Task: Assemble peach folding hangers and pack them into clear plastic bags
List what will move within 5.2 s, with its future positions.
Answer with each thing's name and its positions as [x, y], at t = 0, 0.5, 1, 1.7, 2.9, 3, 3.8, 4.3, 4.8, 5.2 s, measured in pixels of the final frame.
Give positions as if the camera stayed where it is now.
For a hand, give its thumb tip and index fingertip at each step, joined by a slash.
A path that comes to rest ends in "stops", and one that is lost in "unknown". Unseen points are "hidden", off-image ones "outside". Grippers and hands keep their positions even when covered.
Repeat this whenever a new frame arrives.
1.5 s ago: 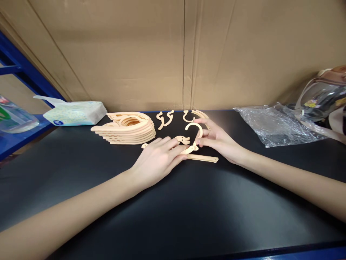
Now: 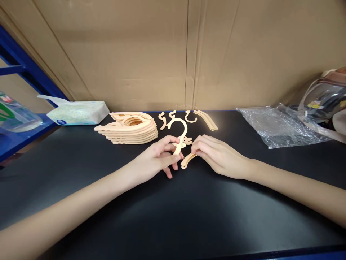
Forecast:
peach folding hanger with hook: [180, 145] [179, 148] [180, 154] [179, 154] [180, 157] [179, 157] [182, 156] [182, 155] [183, 155] [185, 152]
long peach hanger arm: [192, 155] [207, 154] [203, 156] [201, 153] [199, 161] [200, 161] [201, 161] [201, 161] [203, 160] [205, 158]
left hand: [185, 155]/[184, 147] [184, 151]/[186, 147] [187, 148]/[184, 156] [186, 148]/[181, 159] [187, 156]/[185, 156] [187, 156]/[184, 156] [190, 153]/[189, 156] [188, 154]/[190, 156] [187, 154]/[190, 160] [190, 157]/[189, 165]
right hand: [199, 151]/[195, 158] [195, 155]/[211, 159] [195, 159]/[204, 160] [194, 156]/[203, 156] [193, 163]/[208, 162] stops

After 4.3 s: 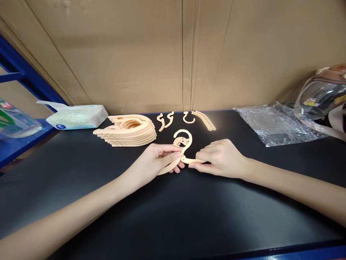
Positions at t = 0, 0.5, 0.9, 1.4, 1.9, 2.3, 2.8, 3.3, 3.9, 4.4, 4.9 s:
peach folding hanger with hook: [180, 156] [180, 156] [182, 153] [181, 156] [183, 160] [182, 162] [182, 157] [194, 162] [200, 163] [200, 160] [195, 161]
long peach hanger arm: [199, 161] [200, 160] [203, 158] [202, 148] [200, 147] [198, 145] [194, 140] [199, 132] [199, 143] [199, 144] [194, 145]
left hand: [185, 155]/[188, 157] [184, 155]/[188, 160] [188, 157]/[187, 166] [184, 163]/[172, 169] [184, 167]/[178, 170] [185, 168]/[180, 168] [185, 166]/[183, 163] [186, 169]/[187, 163] [184, 163]/[186, 160] [183, 163]/[189, 159] [184, 162]/[186, 161]
right hand: [191, 163]/[206, 164] [192, 162]/[208, 164] [190, 162]/[206, 163] [187, 167]/[201, 149] [188, 168]/[194, 139] [189, 167]/[190, 139] [190, 159]/[189, 150] [203, 141]/[199, 133] [205, 145]/[198, 145] [206, 144]/[200, 147] [197, 151]/[198, 153]

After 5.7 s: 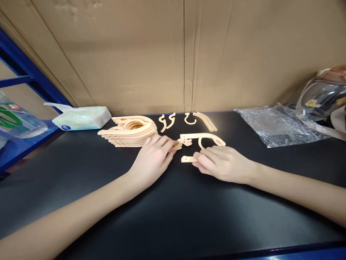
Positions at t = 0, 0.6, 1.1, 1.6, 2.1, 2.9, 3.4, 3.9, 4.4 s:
long peach hanger arm: [203, 135] [205, 136] [205, 130] [205, 130] [206, 129] [205, 128] [205, 130] stops
short peach hanger extension piece: [175, 147] [176, 147] [174, 147] [175, 148] [179, 148] [177, 156] [177, 158] [178, 159] [178, 161]
left hand: [176, 150]/[177, 146] [171, 149]/[176, 148] [168, 154]/[173, 152] [169, 152]/[176, 152] [180, 150]/[177, 157] [185, 164]/[176, 163] [187, 162]/[175, 163] [186, 164]/[179, 160] [185, 164]/[176, 163]
right hand: [195, 160]/[201, 162] [195, 154]/[196, 153] [194, 158]/[199, 159] [194, 157]/[199, 156] [194, 155]/[197, 154] [195, 158]/[195, 155] stops

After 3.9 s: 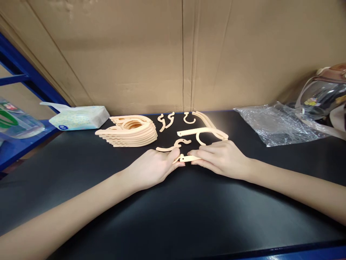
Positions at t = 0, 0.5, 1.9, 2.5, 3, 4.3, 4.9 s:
left hand: [185, 164]/[178, 160] [184, 165]/[175, 163] [184, 165]/[172, 167] stops

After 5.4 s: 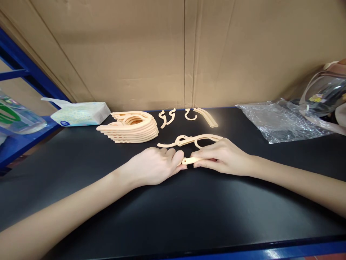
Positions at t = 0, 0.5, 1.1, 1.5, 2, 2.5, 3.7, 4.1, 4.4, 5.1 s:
right hand: [196, 164]/[193, 165] [197, 161]/[191, 156] [197, 162]/[189, 157] [196, 162]/[190, 158] [196, 163]/[190, 159] [196, 163]/[190, 160] [195, 163]/[192, 160] [194, 168]/[190, 157] [195, 162]/[191, 157] [202, 138]/[199, 141]

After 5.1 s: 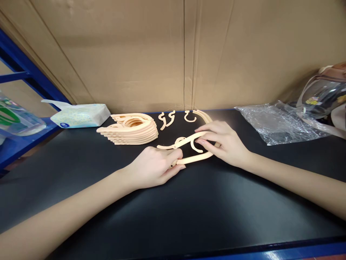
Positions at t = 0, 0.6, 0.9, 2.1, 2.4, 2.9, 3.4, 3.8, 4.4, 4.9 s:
peach folding hanger with hook: [199, 156] [198, 162] [199, 164] [197, 162] [197, 162] [197, 161] [197, 160] [197, 164] [198, 167] [198, 168]
long peach hanger arm: [196, 135] [195, 131] [197, 130] [198, 128] [197, 131] [196, 133] [195, 134] [192, 142] [195, 147] [191, 145]
short peach hanger extension piece: [174, 163] [176, 145] [185, 147] [190, 149] [190, 153] [193, 157] hidden hidden hidden hidden
left hand: [182, 164]/[175, 164] [174, 163]/[182, 165] [175, 162]/[189, 160] [182, 170]/[190, 161] [179, 168]/[190, 156] [178, 166]/[191, 161] [178, 164]/[188, 163] [180, 162]/[190, 156] [182, 163]/[190, 156] [178, 161]/[192, 159]
right hand: [201, 141]/[198, 143] [200, 141]/[194, 139] [201, 140]/[195, 137] [202, 137]/[197, 132] [201, 139]/[197, 129] [199, 139]/[195, 133] [198, 141]/[193, 134] [199, 148]/[192, 141] [201, 151]/[190, 149] [201, 152]/[189, 150]

